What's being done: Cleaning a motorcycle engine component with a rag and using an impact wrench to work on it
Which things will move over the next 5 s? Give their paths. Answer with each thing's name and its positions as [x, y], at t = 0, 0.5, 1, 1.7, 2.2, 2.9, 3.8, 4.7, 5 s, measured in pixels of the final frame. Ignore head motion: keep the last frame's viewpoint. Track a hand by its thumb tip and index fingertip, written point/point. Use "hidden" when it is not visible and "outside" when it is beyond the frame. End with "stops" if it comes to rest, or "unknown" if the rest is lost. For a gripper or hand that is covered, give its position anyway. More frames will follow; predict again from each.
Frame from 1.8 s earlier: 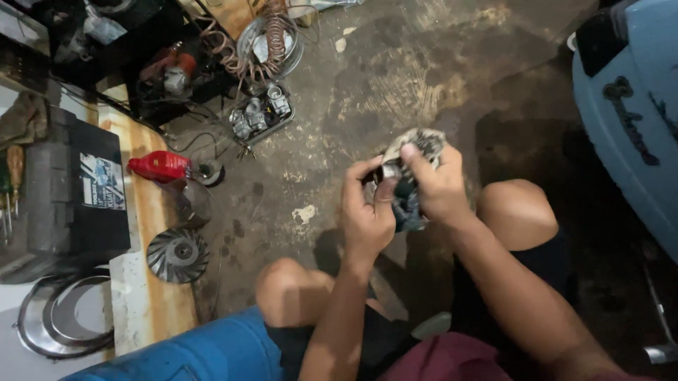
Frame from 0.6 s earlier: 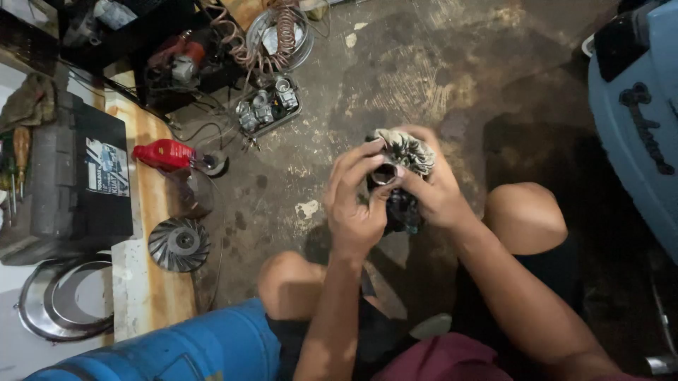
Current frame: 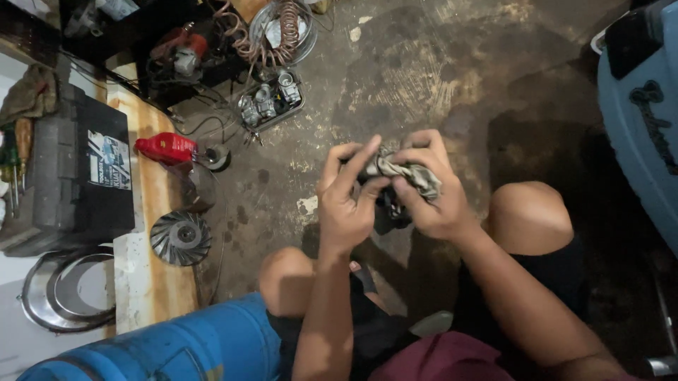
dirty patterned rag: [403, 178] [399, 186] [389, 195] [391, 204] [451, 170] [420, 173] [378, 208] [418, 186] [404, 186]
metal socket: [364, 176] [363, 177] [360, 175] [367, 184] [341, 183] [356, 172] [356, 189] [345, 194] [350, 187]
left hand: [386, 176]/[381, 142] [345, 162]/[356, 151] [344, 161]/[352, 150] [351, 166]/[353, 149] [321, 161]/[322, 148] [332, 156]/[356, 159] [337, 158]/[368, 187] [319, 157]/[356, 184] [337, 164]/[357, 181]
right hand: [393, 185]/[391, 164] [382, 190]/[384, 173] [379, 191]/[372, 176] [390, 194]/[376, 193] [448, 162]/[440, 151] [409, 157]/[416, 146] [371, 211]/[366, 197] [406, 175]/[407, 158] [397, 177]/[414, 171]

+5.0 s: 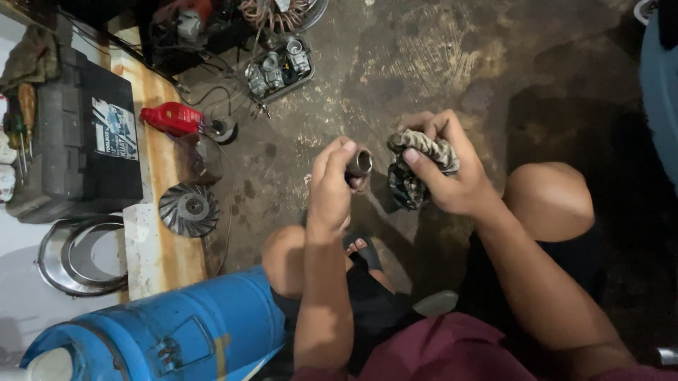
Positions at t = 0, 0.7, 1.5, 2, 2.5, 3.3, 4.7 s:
dirty patterned rag: [417, 163] [397, 178] [386, 181] [434, 162] [483, 112] [473, 115] [485, 117]
metal socket: [359, 163] [365, 159] [365, 160] [312, 150] [331, 127] hidden hidden
left hand: [346, 138]/[367, 157] [355, 142]/[371, 150] [355, 136]/[372, 154] [303, 126]/[320, 137] [312, 119]/[328, 120] [376, 186]/[365, 186] [376, 171]/[374, 156]
right hand: [411, 153]/[429, 147] [387, 183]/[372, 160] [373, 174]/[361, 162] [442, 135]/[428, 128] [505, 86]/[524, 53] [494, 91]/[490, 68] [515, 97]/[511, 80]

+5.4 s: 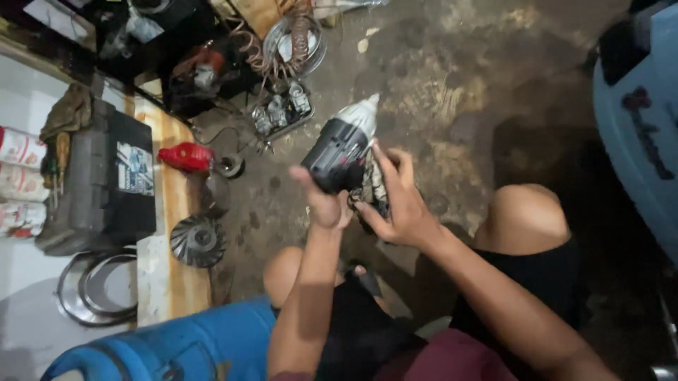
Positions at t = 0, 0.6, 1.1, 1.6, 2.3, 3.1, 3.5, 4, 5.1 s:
dirty patterned rag: [371, 185] [409, 176] [412, 178] [402, 193] [367, 176] [389, 184] [381, 183] [390, 195] [396, 153]
black and silver cordless impact wrench: [345, 153] [325, 179] [326, 175] [326, 175] [348, 174] [348, 179] [351, 180] [349, 177] [363, 190]
left hand: [320, 172]/[336, 145] [259, 181]/[321, 131] [262, 182]/[324, 133] [309, 153]/[326, 149] [341, 170]/[346, 161] [333, 178]/[341, 161] [336, 179]/[346, 167] [337, 172]/[335, 165] [365, 198]/[365, 182]
right hand: [359, 203]/[376, 144] [412, 149]/[410, 131] [409, 150]/[409, 139] [404, 154]/[400, 155] [365, 159]/[368, 142] [372, 172]/[379, 149] [364, 177]/[366, 162] [375, 190]/[376, 176] [376, 150]/[369, 126]

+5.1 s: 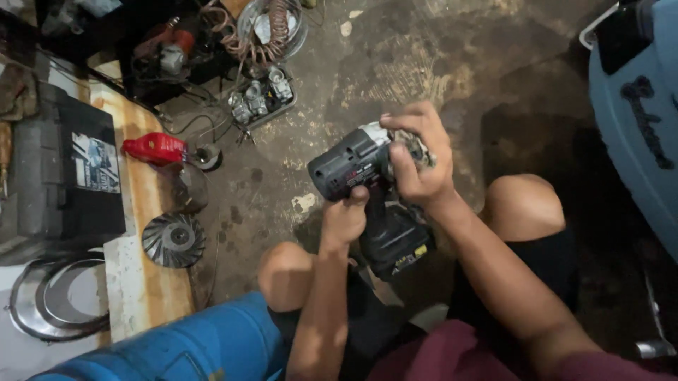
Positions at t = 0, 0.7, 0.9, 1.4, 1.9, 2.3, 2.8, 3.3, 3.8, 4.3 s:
dirty patterned rag: [411, 150] [434, 149] [452, 142] [444, 139] [411, 168] [408, 169] [405, 173] [403, 168] [409, 153] [415, 162]
black and silver cordless impact wrench: [364, 188] [355, 186] [354, 184] [355, 187] [357, 186] [345, 193] [340, 200] [342, 196] [343, 194] [341, 190]
left hand: [364, 196]/[362, 178] [371, 201]/[362, 176] [355, 190]/[360, 177] [350, 193]/[353, 174] [343, 180]/[333, 159] [286, 166]/[310, 153] [277, 173]/[303, 162] [275, 168]/[315, 153] [275, 162]/[310, 158] [282, 160]/[306, 149]
right hand: [390, 148]/[379, 121] [442, 98]/[430, 113] [478, 92]/[445, 90] [489, 99]/[461, 92] [438, 133]/[423, 113] [424, 145]/[419, 124] [431, 140]/[403, 126] [428, 138]/[403, 120] [428, 153]/[420, 121] [425, 149]/[431, 136]

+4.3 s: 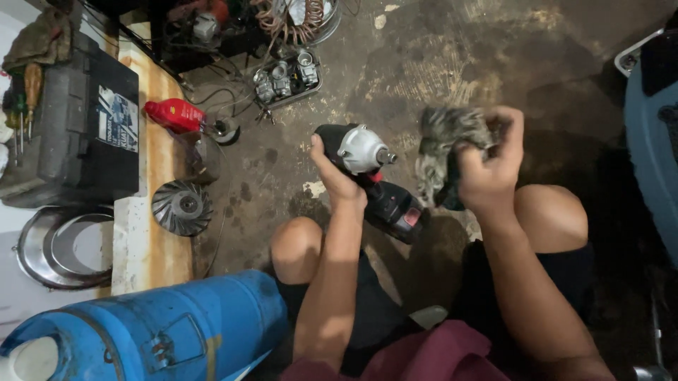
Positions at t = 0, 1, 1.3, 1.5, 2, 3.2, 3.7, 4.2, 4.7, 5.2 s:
dirty patterned rag: [449, 150] [415, 171] [476, 129] [382, 132] [397, 149] [394, 157] [405, 137] [409, 126] [430, 149] [462, 143]
black and silver cordless impact wrench: [367, 171] [368, 163] [367, 157] [363, 160] [355, 157] [356, 160] [367, 154] [382, 150] [395, 156] [393, 154]
left hand: [314, 132]/[337, 126] [328, 134]/[333, 126] [331, 128]/[331, 128] [346, 130]/[344, 135] [352, 139]/[332, 129] [338, 150]/[347, 129] [358, 138]/[348, 126] [372, 140]/[367, 124] [388, 138]/[362, 137] [354, 128]/[360, 126]
right hand: [462, 137]/[470, 125] [414, 161]/[418, 157] [500, 124]/[489, 99] [379, 156]/[389, 115] [397, 165]/[387, 137] [396, 178]/[387, 152] [401, 152]/[400, 126] [399, 142]/[391, 120] [461, 130]/[435, 124] [507, 114]/[501, 104]

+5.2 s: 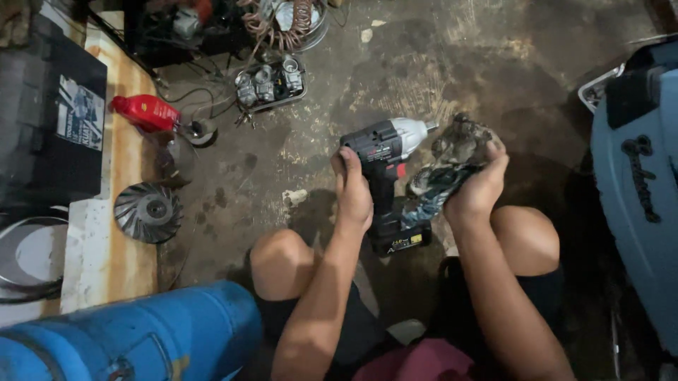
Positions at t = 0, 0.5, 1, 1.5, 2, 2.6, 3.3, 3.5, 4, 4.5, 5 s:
dirty patterned rag: [450, 164] [445, 162] [389, 186] [408, 199] [401, 176] [415, 162] [401, 162] [398, 167] [427, 175] [414, 167] [462, 152]
black and silver cordless impact wrench: [383, 171] [372, 171] [366, 163] [374, 173] [371, 170] [368, 165] [378, 165] [377, 167] [366, 168] [336, 158] [332, 162]
left hand: [346, 144]/[350, 140] [326, 135]/[332, 137] [328, 138]/[334, 141] [327, 140]/[340, 134] [333, 141]/[341, 138] [329, 137]/[331, 136] [354, 144]/[348, 141] [348, 143]/[347, 137] [312, 144]/[324, 132] [288, 156]/[304, 130] [331, 146]/[346, 155]
right hand: [495, 139]/[489, 129] [469, 145]/[473, 127] [362, 195]/[387, 162] [392, 180]/[394, 156] [377, 174]/[384, 162] [429, 149]/[420, 151] [384, 167]/[388, 159] [376, 168]/[385, 163] [422, 129]/[422, 143] [431, 148]/[406, 148] [490, 124]/[469, 126]

